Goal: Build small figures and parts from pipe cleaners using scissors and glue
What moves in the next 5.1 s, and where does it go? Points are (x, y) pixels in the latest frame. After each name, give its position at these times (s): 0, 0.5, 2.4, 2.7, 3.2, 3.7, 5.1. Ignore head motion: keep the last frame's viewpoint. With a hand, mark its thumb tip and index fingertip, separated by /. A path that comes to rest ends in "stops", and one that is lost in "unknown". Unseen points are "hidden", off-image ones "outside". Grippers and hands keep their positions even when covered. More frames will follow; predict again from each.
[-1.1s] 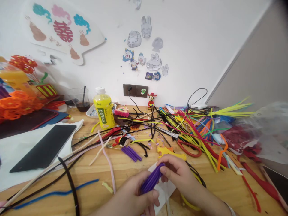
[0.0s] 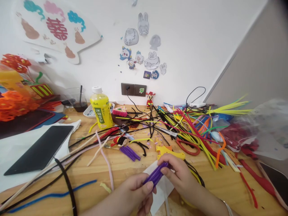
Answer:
purple pipe cleaner bundle: (156, 175) (158, 180) (153, 185) (143, 163) (136, 160) (127, 150) (123, 149)
yellow hot glue gun: (168, 152) (168, 152) (168, 152) (168, 152) (163, 152) (176, 144) (169, 155)
short folded purple pipe cleaner: (133, 154) (133, 154) (133, 154) (133, 154) (133, 154) (134, 154) (139, 156)
left hand: (156, 180)/(154, 192) (156, 184)/(150, 199) unknown
right hand: (162, 168)/(158, 167) (165, 172)/(160, 172) (163, 173)/(164, 183) (162, 168)/(158, 159) (173, 155)/(163, 144) (173, 148)/(172, 140) (167, 159)/(166, 162)

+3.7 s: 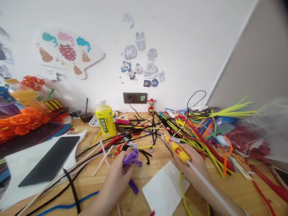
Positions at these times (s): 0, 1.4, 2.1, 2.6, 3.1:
purple pipe cleaner bundle: (130, 158) (127, 157) (124, 154) (122, 155) (131, 165)
yellow hot glue gun: (178, 151) (172, 163) (179, 157) (176, 153) (172, 161)
short folded purple pipe cleaner: (137, 163) (142, 164) (142, 160) (143, 159) (155, 171)
left hand: (134, 163)/(134, 162) (141, 162)/(135, 165) (138, 159)/(130, 160) (138, 159)/(130, 162) (150, 172)/(142, 175)
right hand: (176, 155)/(175, 146) (171, 167)/(170, 170) (176, 160)/(174, 158) (174, 156)/(176, 154) (160, 173)/(156, 166)

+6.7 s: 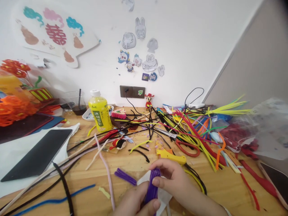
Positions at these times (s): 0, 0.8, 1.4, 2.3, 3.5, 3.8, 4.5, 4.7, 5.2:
purple pipe cleaner bundle: (153, 185) (145, 181) (130, 178) (123, 168) (123, 168) (122, 167) (122, 170) (124, 174) (129, 179)
yellow hot glue gun: (169, 157) (169, 157) (165, 153) (169, 159) (168, 158) (172, 154) (163, 156) (158, 163) (158, 165)
short folded purple pipe cleaner: (126, 176) (126, 176) (133, 170) (142, 161) (139, 156) (138, 155) (140, 156) (144, 160) (152, 162)
left hand: (161, 203)/(160, 203) (155, 189)/(151, 184) (122, 180)/(130, 179) (141, 160)/(138, 159) (141, 161)/(137, 154) (139, 159)/(137, 153) (141, 161)/(139, 155) (145, 165)/(143, 160) (145, 165)/(146, 163)
right hand: (151, 183)/(149, 171) (155, 171)/(149, 161) (175, 159)/(166, 147) (164, 162)/(163, 166) (162, 162)/(162, 162) (165, 158)/(165, 159) (167, 160)/(164, 153) (166, 163)/(159, 152) (161, 160)/(158, 157)

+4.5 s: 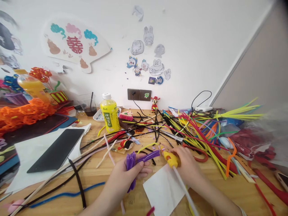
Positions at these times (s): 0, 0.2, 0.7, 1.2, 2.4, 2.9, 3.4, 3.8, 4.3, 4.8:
purple pipe cleaner bundle: (130, 170) (133, 173) (137, 178) (141, 180) (149, 179) (143, 166) (153, 175) (154, 174) (154, 175) (157, 179)
yellow hot glue gun: (170, 158) (166, 164) (170, 163) stops
short folded purple pipe cleaner: (149, 157) (153, 160) (160, 163) (161, 163) (172, 148) (172, 149) (166, 163) (159, 168) (159, 171) hidden
left hand: (149, 162)/(146, 156) (152, 166)/(150, 161) (153, 165)/(153, 165) (142, 158)/(155, 176) (160, 196)/(156, 168) (151, 171)/(151, 162) (154, 176)/(160, 173) (158, 175)/(161, 169) (156, 175)/(161, 168) (159, 180)/(164, 165)
right hand: (174, 163)/(170, 155) (173, 165)/(165, 155) (168, 162)/(165, 159) (170, 166)/(167, 162) (180, 151)/(179, 149) (179, 151)/(178, 149) (184, 176)/(174, 169) (178, 195)/(164, 182) (171, 194)/(162, 180) (173, 198)/(161, 182)

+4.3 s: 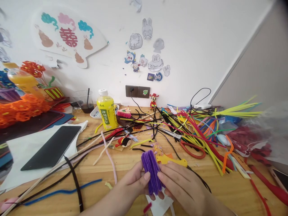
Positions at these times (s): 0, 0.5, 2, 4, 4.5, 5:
purple pipe cleaner bundle: (152, 172) (154, 176) (156, 190) (162, 190) (161, 185) (162, 185)
left hand: (153, 173)/(159, 165) (156, 177)/(161, 163) (163, 209)/(165, 198) unknown
right hand: (168, 191)/(159, 177) (170, 195)/(158, 179) (163, 193)/(152, 171) (166, 180)/(161, 187) (168, 175)/(160, 179) (169, 176)/(161, 176)

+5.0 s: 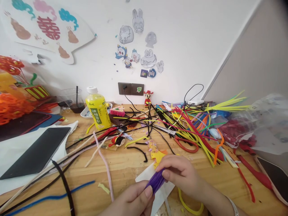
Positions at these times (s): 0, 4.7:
purple pipe cleaner bundle: (155, 182) (152, 189)
left hand: (154, 187)/(150, 205) (147, 192)/(143, 192)
right hand: (162, 173)/(155, 174) (151, 185)/(155, 187)

